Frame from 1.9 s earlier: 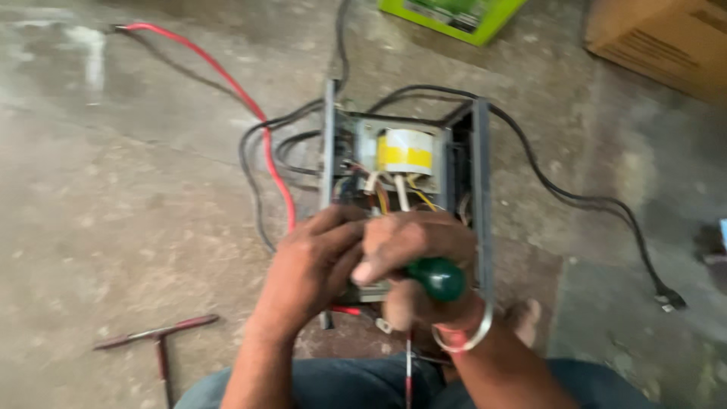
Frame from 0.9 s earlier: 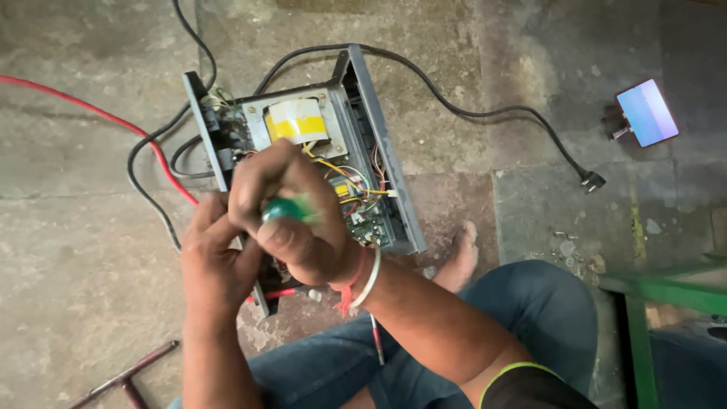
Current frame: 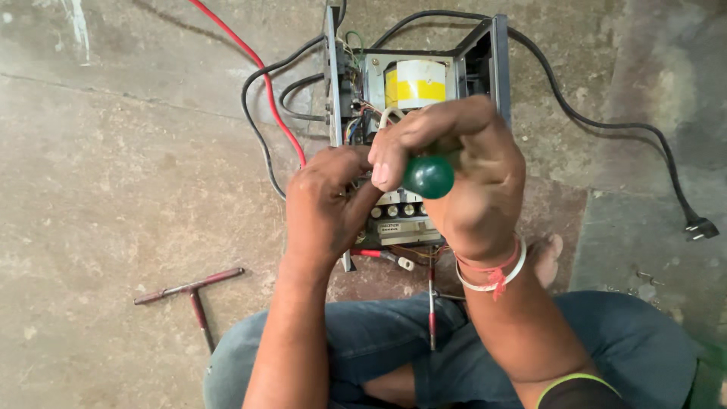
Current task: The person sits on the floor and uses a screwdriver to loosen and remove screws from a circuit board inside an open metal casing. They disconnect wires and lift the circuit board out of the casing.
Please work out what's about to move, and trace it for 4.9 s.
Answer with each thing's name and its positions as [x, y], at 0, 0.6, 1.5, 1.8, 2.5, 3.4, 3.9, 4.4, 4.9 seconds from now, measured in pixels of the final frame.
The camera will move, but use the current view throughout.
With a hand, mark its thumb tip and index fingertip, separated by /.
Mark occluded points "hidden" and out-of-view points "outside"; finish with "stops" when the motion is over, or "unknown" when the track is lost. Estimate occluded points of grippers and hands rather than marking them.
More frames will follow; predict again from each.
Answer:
screwdriver with green handle and yellow shaft: [420, 177] [438, 182] [434, 187] [437, 193] [389, 204] [97, 241] [163, 170] [151, 159] [89, 181]
left hand: [384, 177]/[375, 161] [389, 189]/[382, 164] [385, 189]/[383, 167] [387, 193]/[385, 173] [388, 177]/[364, 167] [141, 186]/[99, 211] [109, 173]/[122, 182] [107, 167]/[115, 176] [95, 153]/[75, 174]
right hand: [454, 189]/[414, 142] [485, 191]/[412, 174] [458, 217]/[421, 163] [471, 192]/[426, 160] [435, 191]/[435, 125] [400, 158]/[400, 155] [397, 120]/[398, 121] [389, 110]/[390, 119] [403, 140]/[391, 128]

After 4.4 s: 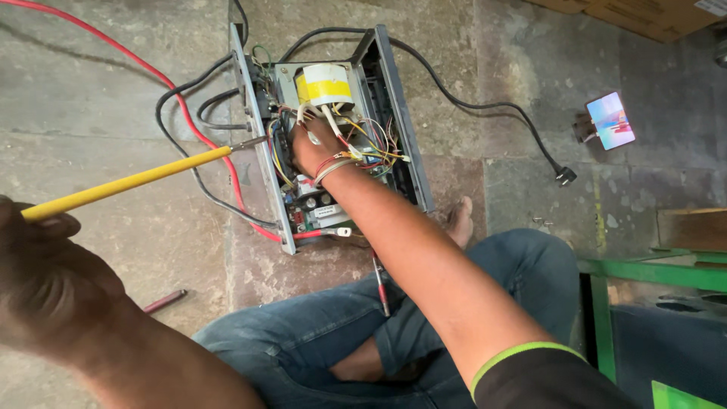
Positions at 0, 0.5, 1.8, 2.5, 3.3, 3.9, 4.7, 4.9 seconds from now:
screwdriver with green handle and yellow shaft: [68, 202] [9, 225] [78, 191] [61, 195] [70, 191] [63, 185] [63, 186] [66, 227]
left hand: [20, 217]/[30, 226] [14, 195]/outside [33, 186]/[37, 195] [48, 175]/[46, 199] [62, 169]/[49, 194] [57, 155]/[52, 184] [19, 163]/[24, 174] outside/[13, 212]
right hand: [296, 135]/[299, 144] [315, 156]/[302, 148] [302, 130]/[309, 129] [297, 151]/[303, 152] [293, 150]/[293, 154] [286, 148]/[290, 145] [505, 191]/[507, 176] [544, 203]/[548, 194]

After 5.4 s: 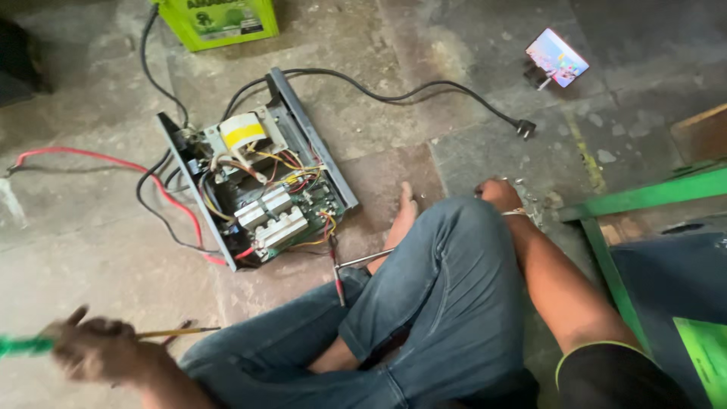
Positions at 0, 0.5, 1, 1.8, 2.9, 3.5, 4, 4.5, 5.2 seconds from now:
screwdriver with green handle and yellow shaft: [97, 339] [166, 269] [166, 271] [168, 273] [167, 271] [135, 291] [178, 301] [168, 306] [168, 306]
green circuit board with heat sinks: [283, 212] [283, 212] [258, 230] [258, 227] [254, 226] [258, 224] stops
left hand: [52, 332]/[81, 320] [182, 258]/[185, 267] [195, 266]/[191, 269] [197, 262]/[193, 267] [198, 263]/[183, 271] [145, 291]/[136, 285] [171, 309]/[162, 310] [212, 292]/[208, 292] [261, 278]/[233, 273]
right hand: [474, 199]/[478, 191] [310, 211]/[310, 199] [274, 258]/[251, 237] [277, 244]/[252, 235] [274, 243]/[248, 233] [267, 244]/[249, 234] [268, 242]/[250, 231] [266, 243]/[246, 233] [269, 242]/[252, 233]

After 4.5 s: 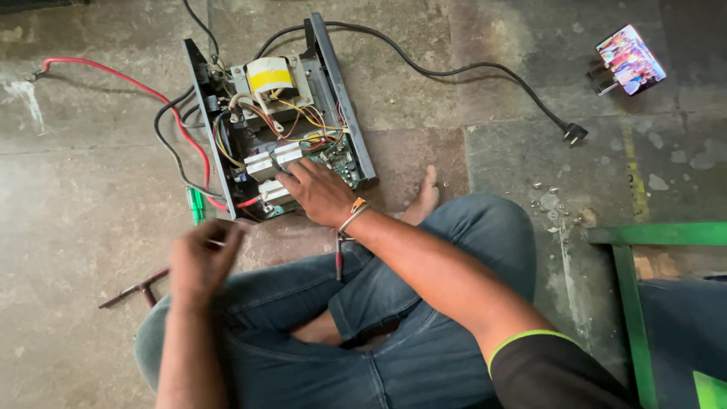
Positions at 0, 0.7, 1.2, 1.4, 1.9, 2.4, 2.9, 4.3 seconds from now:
left hand: [238, 227]/[235, 227] [286, 226]/[262, 215] [299, 224]/[273, 217] [302, 230]/[269, 213] [300, 218]/[272, 210] [285, 220]/[272, 208] [295, 226]/[266, 208] [282, 224]/[266, 208]
right hand: [297, 191]/[280, 177] [300, 191]/[286, 178] [303, 197]/[282, 175] [306, 194]/[283, 175] [300, 202]/[279, 178] [299, 189]/[278, 175] [302, 203]/[282, 179] [300, 207]/[277, 182]

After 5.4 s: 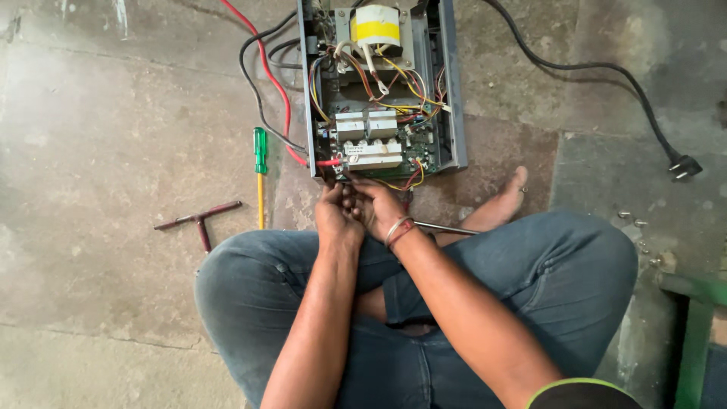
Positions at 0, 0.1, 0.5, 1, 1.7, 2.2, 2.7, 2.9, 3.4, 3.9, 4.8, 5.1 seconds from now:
left hand: [338, 184]/[338, 177] [340, 184]/[338, 178] [346, 184]/[341, 173] [345, 183]/[341, 171] [338, 182]/[338, 171] [337, 177]/[334, 174] [336, 173]/[336, 169] [338, 174]/[334, 170] [335, 173]/[335, 167] [338, 180]/[333, 164] [325, 185]/[302, 166] [323, 180]/[307, 153]
right hand: [358, 184]/[348, 177] [357, 186]/[346, 174] [357, 185]/[344, 172] [360, 180]/[344, 174] [357, 182]/[341, 170] [355, 179]/[340, 171] [350, 185]/[340, 174] [348, 186]/[341, 175] [352, 186]/[339, 172] [347, 194]/[339, 170] [364, 170]/[351, 107] [378, 163]/[351, 104]

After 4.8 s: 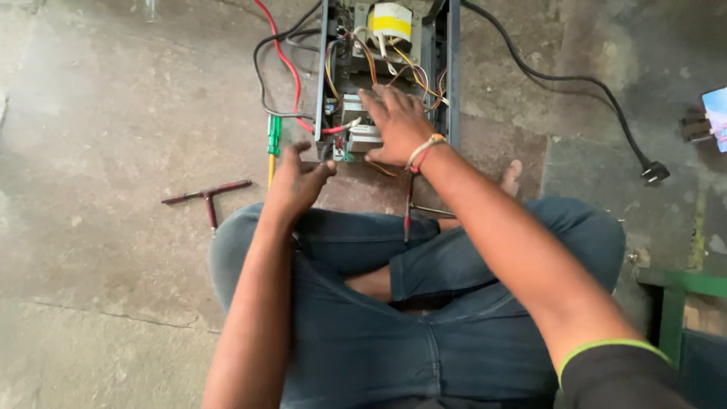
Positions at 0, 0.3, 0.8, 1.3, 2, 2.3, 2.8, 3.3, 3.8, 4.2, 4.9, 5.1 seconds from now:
green circuit board with heat sinks: [381, 125] [381, 124] [385, 125] [385, 123] [388, 120] [388, 121] [382, 130] [371, 149] [384, 141] [382, 141] [385, 143] [389, 140]
left hand: [332, 162]/[309, 148] [330, 159]/[315, 136] [331, 156]/[325, 141] [329, 151]/[325, 143] [330, 151]/[325, 141] [331, 151]/[326, 137] [330, 144]/[317, 131] [328, 167]/[316, 166] [331, 180]/[315, 174] [329, 172]/[320, 165] [330, 157]/[321, 153] [336, 149]/[323, 150]
right hand: [368, 154]/[361, 93] [379, 152]/[358, 96] [380, 148]/[357, 89] [376, 147]/[350, 90] [382, 144]/[352, 87] [381, 147]/[352, 89] [377, 153]/[344, 97] [370, 148]/[342, 103] [365, 144]/[342, 106] [372, 146]/[343, 124] [403, 159]/[368, 154] [409, 165]/[377, 158]

